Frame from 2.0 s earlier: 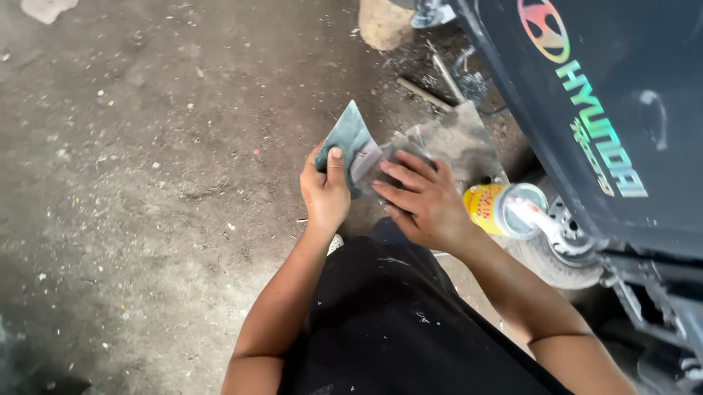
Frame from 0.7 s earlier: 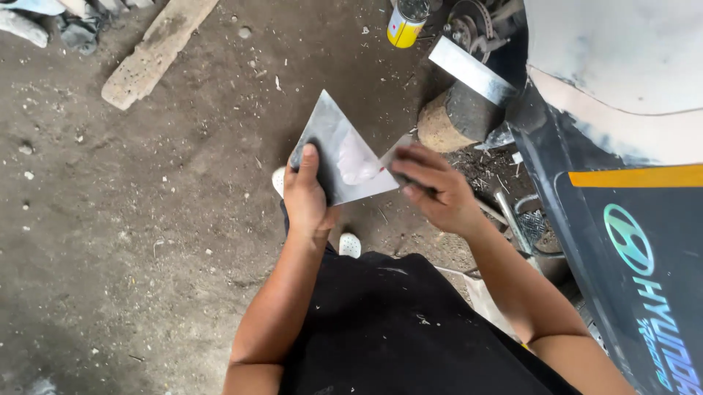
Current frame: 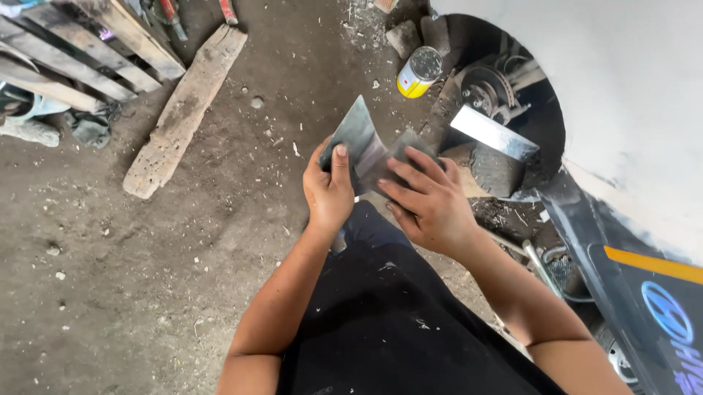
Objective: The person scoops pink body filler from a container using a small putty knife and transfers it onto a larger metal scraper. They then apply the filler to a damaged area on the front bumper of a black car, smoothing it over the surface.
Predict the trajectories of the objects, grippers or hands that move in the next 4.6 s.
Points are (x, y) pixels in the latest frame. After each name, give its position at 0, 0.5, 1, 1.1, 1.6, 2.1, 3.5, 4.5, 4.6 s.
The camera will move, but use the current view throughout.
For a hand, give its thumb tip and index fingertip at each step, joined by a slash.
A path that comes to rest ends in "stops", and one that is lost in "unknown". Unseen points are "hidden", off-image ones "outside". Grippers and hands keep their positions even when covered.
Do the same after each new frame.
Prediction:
large metal scraper: (356, 146) outside outside outside outside outside outside outside outside
small metal putty knife: (404, 160) outside outside outside outside outside outside outside outside
left hand: (344, 150)/(342, 139) outside outside outside outside outside outside outside outside
right hand: (390, 208)/(381, 186) outside outside outside outside outside outside outside outside

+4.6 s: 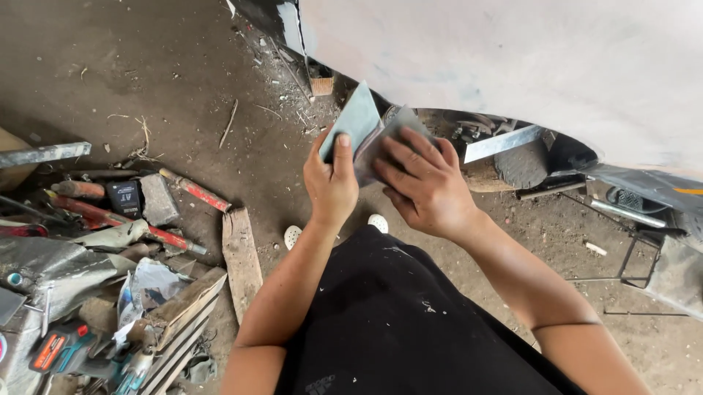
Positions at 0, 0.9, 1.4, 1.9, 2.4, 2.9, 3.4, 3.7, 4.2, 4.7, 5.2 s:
large metal scraper: (355, 126) (347, 135) (348, 141) (346, 138) (355, 147) (339, 130) (342, 127) (343, 135) (354, 147) (380, 154) (361, 152)
small metal putty knife: (395, 145) (389, 173) (395, 161) (398, 161) (420, 146) (394, 163) (392, 158) (396, 158) (397, 163) (410, 148) (399, 174)
left hand: (340, 137)/(337, 128) (340, 152)/(339, 135) (330, 139)/(334, 134) (336, 144)/(334, 137) (340, 150)/(344, 143) (336, 147)/(333, 134) (327, 137)/(328, 130) (331, 138)/(327, 127) (339, 147)/(342, 142) (370, 165)/(370, 148) (347, 151)/(347, 142)
right hand: (392, 189)/(383, 161) (387, 211)/(375, 193) (390, 195)/(384, 168) (390, 199)/(379, 177) (411, 177)/(406, 145) (390, 203)/(377, 186) (383, 196)/(373, 174) (390, 198)/(378, 178) (392, 198)/(385, 175) (401, 182)/(399, 154) (401, 221)/(389, 200)

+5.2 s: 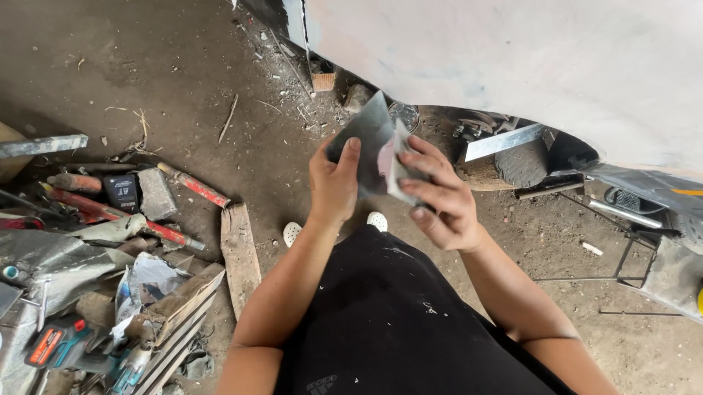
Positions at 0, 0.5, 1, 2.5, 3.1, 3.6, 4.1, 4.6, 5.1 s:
large metal scraper: (366, 143) (350, 125) (358, 134) (301, 129) (247, 120) outside outside outside outside
small metal putty knife: (405, 165) (393, 168) (425, 135) (373, 135) (241, 127) outside outside outside outside
left hand: (352, 142)/(352, 133) (337, 141)/(332, 127) (342, 147)/(348, 144) (282, 133)/(295, 130) (221, 107)/(230, 100) outside outside outside outside
right hand: (407, 212)/(395, 191) (385, 203)/(370, 184) (421, 171)/(411, 147) (364, 174)/(352, 150) (263, 171)/(231, 148) (233, 24)/outside outside outside outside

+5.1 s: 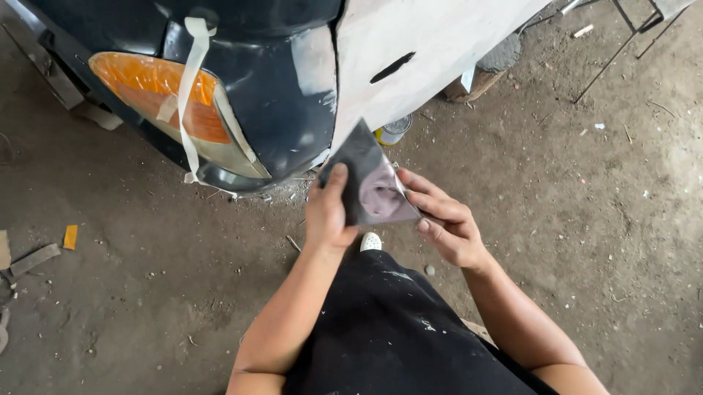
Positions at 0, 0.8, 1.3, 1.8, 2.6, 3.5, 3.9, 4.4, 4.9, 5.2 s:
large metal scraper: (367, 179) (416, 166) (409, 149) (438, 154) (403, 149) (352, 178) (350, 181) (336, 183) (309, 161) (323, 181)
small metal putty knife: (404, 189) (461, 175) (457, 174) (483, 128) (484, 144) (390, 192) (380, 194) (359, 197) (366, 192) (361, 200)
left hand: (340, 166)/(350, 157) (401, 158)/(397, 143) (404, 157)/(397, 140) (423, 165)/(424, 149) (383, 134)/(385, 125) (332, 160)/(341, 149) (341, 194)/(349, 174) (316, 167)/(320, 156) (294, 169)/(298, 152) (297, 160)/(309, 147)
right hand: (421, 229)/(410, 203) (471, 222)/(459, 204) (456, 214)/(440, 196) (482, 172)/(480, 139) (478, 183)/(468, 155) (395, 231)/(387, 205) (368, 232)/(355, 208) (370, 258)/(356, 234) (362, 238)/(345, 218) (375, 243)/(365, 213)

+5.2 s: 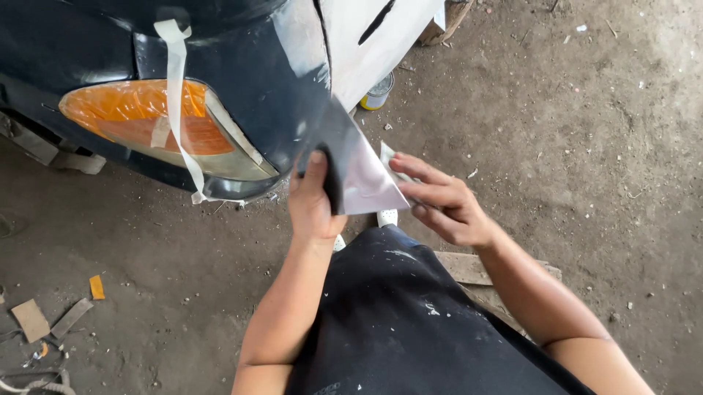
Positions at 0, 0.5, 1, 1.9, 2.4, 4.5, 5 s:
large metal scraper: (349, 165) (349, 166) (299, 134) (183, 79) (236, 100) (48, 38) (42, 45)
small metal putty knife: (398, 173) (387, 179) (403, 157) (380, 115) (288, 135) hidden hidden
left hand: (318, 151)/(324, 133) (330, 176)/(324, 158) (270, 142)/(280, 122) (132, 84)/(108, 41) (187, 75)/(215, 63) outside outside
right hand: (422, 212)/(407, 185) (392, 224)/(366, 205) (402, 190)/(389, 161) (416, 111)/(380, 94) (311, 177)/(300, 129) unknown

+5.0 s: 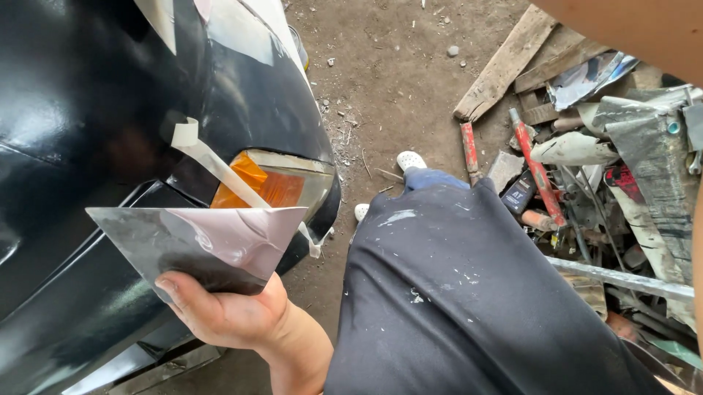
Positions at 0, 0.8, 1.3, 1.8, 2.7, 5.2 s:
large metal scraper: (200, 247) (253, 161) (244, 160) (282, 138) (189, 232) (220, 224)
small metal putty knife: hidden (365, 111) (371, 124) (377, 71) (286, 28) hidden
left hand: (156, 280)/(146, 227) (230, 198)/(210, 171) (229, 193)/(200, 172) (242, 174)/(231, 151) (158, 277)/(122, 245) (183, 267)/(162, 230)

